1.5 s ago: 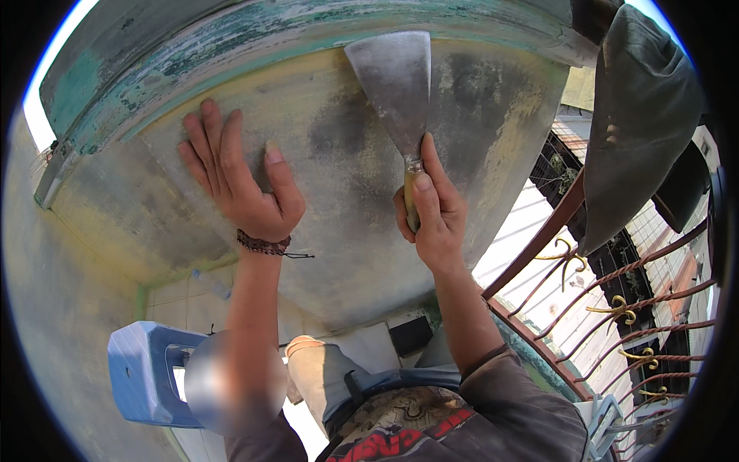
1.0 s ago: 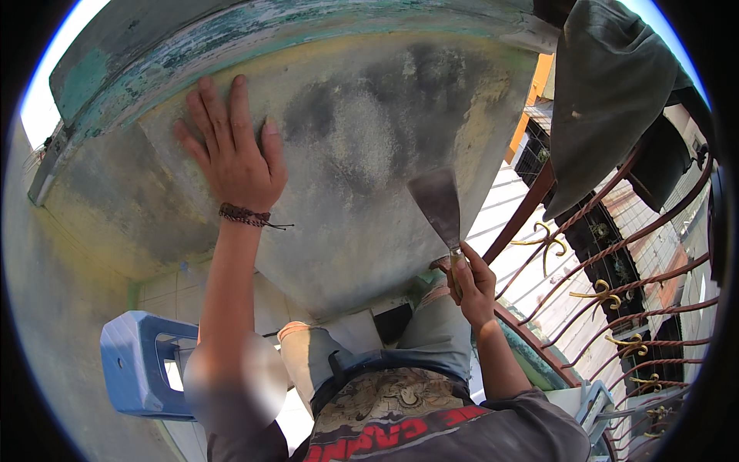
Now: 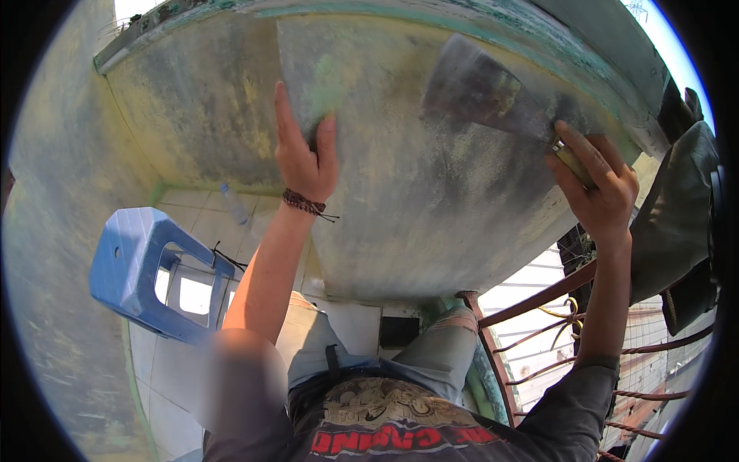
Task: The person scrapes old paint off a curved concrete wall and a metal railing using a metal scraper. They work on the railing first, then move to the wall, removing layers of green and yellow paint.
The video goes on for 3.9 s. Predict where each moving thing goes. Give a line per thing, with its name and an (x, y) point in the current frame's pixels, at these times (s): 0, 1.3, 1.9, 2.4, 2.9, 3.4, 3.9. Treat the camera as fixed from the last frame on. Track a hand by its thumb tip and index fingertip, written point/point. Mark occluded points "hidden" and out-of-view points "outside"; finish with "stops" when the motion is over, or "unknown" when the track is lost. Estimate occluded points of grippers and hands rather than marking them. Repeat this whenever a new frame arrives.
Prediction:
metal scraper with yellowish handle: (508, 107) (521, 91) (490, 81) (528, 104) (517, 99) (480, 77) (407, 57)
right hand: (555, 160)/(561, 126) (562, 144)/(565, 99) (539, 134)/(538, 90) (573, 154)/(573, 123) (563, 152)/(561, 118) (527, 123)/(517, 91) (472, 97)/(447, 57)

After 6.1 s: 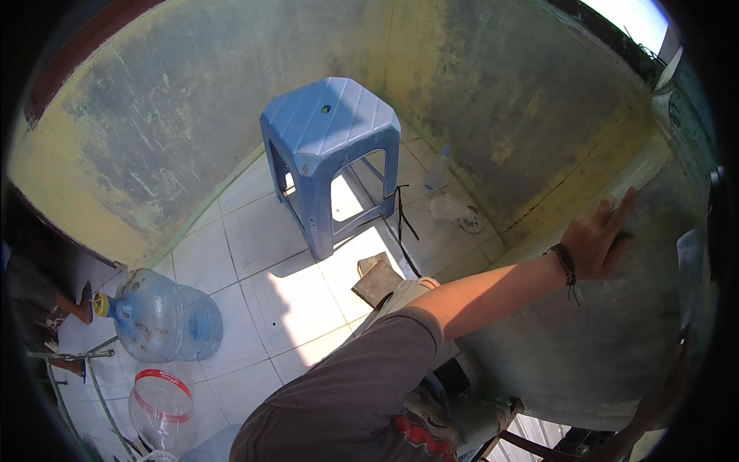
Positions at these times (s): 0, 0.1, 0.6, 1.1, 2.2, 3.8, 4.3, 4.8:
metal scraper with yellowish handle: hidden (665, 319) (530, 381) (503, 374) (499, 383) hidden (697, 257) (693, 241)
left hand: (622, 243)/(625, 190) (613, 234)/(614, 180) (611, 227)/(598, 185) (621, 193)/(612, 163) (668, 158)/(653, 121) (635, 195)/(624, 175) (624, 194)/(616, 183) (624, 195)/(615, 177)

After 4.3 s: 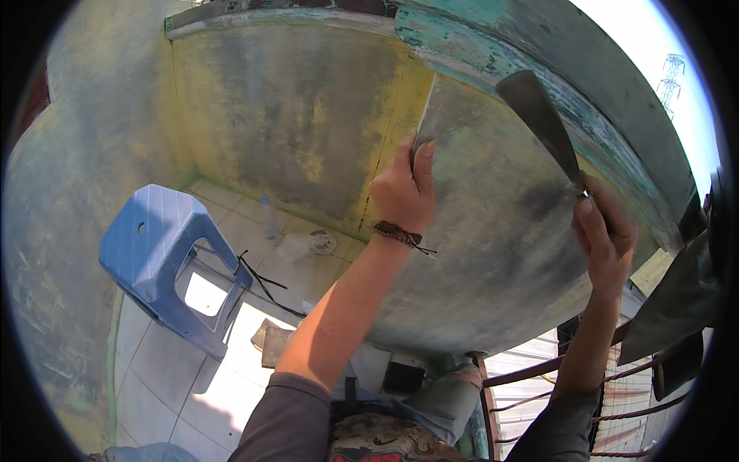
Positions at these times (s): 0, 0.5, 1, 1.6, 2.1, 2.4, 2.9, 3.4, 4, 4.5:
metal scraper with yellowish handle: (554, 141) (536, 132) (529, 122) (526, 134) (520, 116) (528, 118) (514, 108) (576, 154) (572, 155) (567, 149)
right hand: (582, 204)/(581, 178) (560, 189)/(565, 160) (549, 187)/(553, 158) (551, 186)/(556, 156) (545, 175)/(549, 144) (553, 172)/(554, 145) (553, 176)/(554, 146) (587, 204)/(590, 177) (582, 206)/(588, 182) (578, 209)/(585, 183)

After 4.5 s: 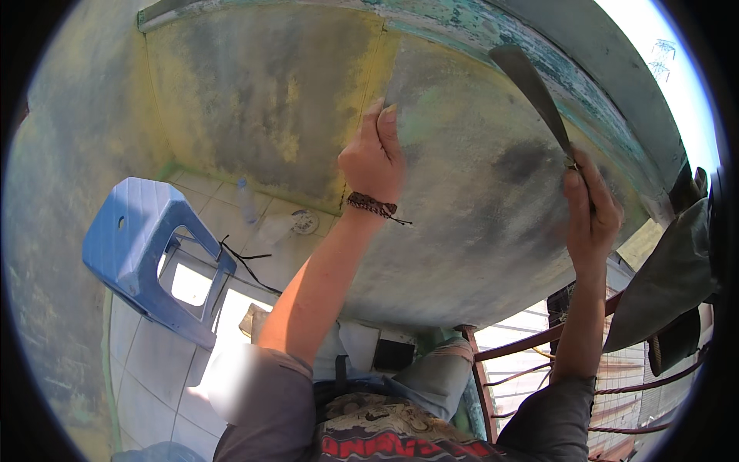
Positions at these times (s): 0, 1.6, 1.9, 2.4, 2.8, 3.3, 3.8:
metal scraper with yellowish handle: (547, 113) (534, 113) (533, 105) (492, 99) (590, 238) (519, 322) (506, 303)
left hand: (386, 112)/(378, 102) (396, 116)/(386, 106) (397, 111)/(386, 103) (395, 114)/(385, 104) (382, 111)/(377, 106) (456, 57)/(367, 10) (481, 60)/(348, 3)
right hand: (561, 174)/(567, 148) (541, 166)/(548, 142) (546, 164)/(551, 141) (507, 144)/(512, 115) (578, 271)/(580, 256) (508, 345)/(503, 336) (483, 327)/(484, 313)

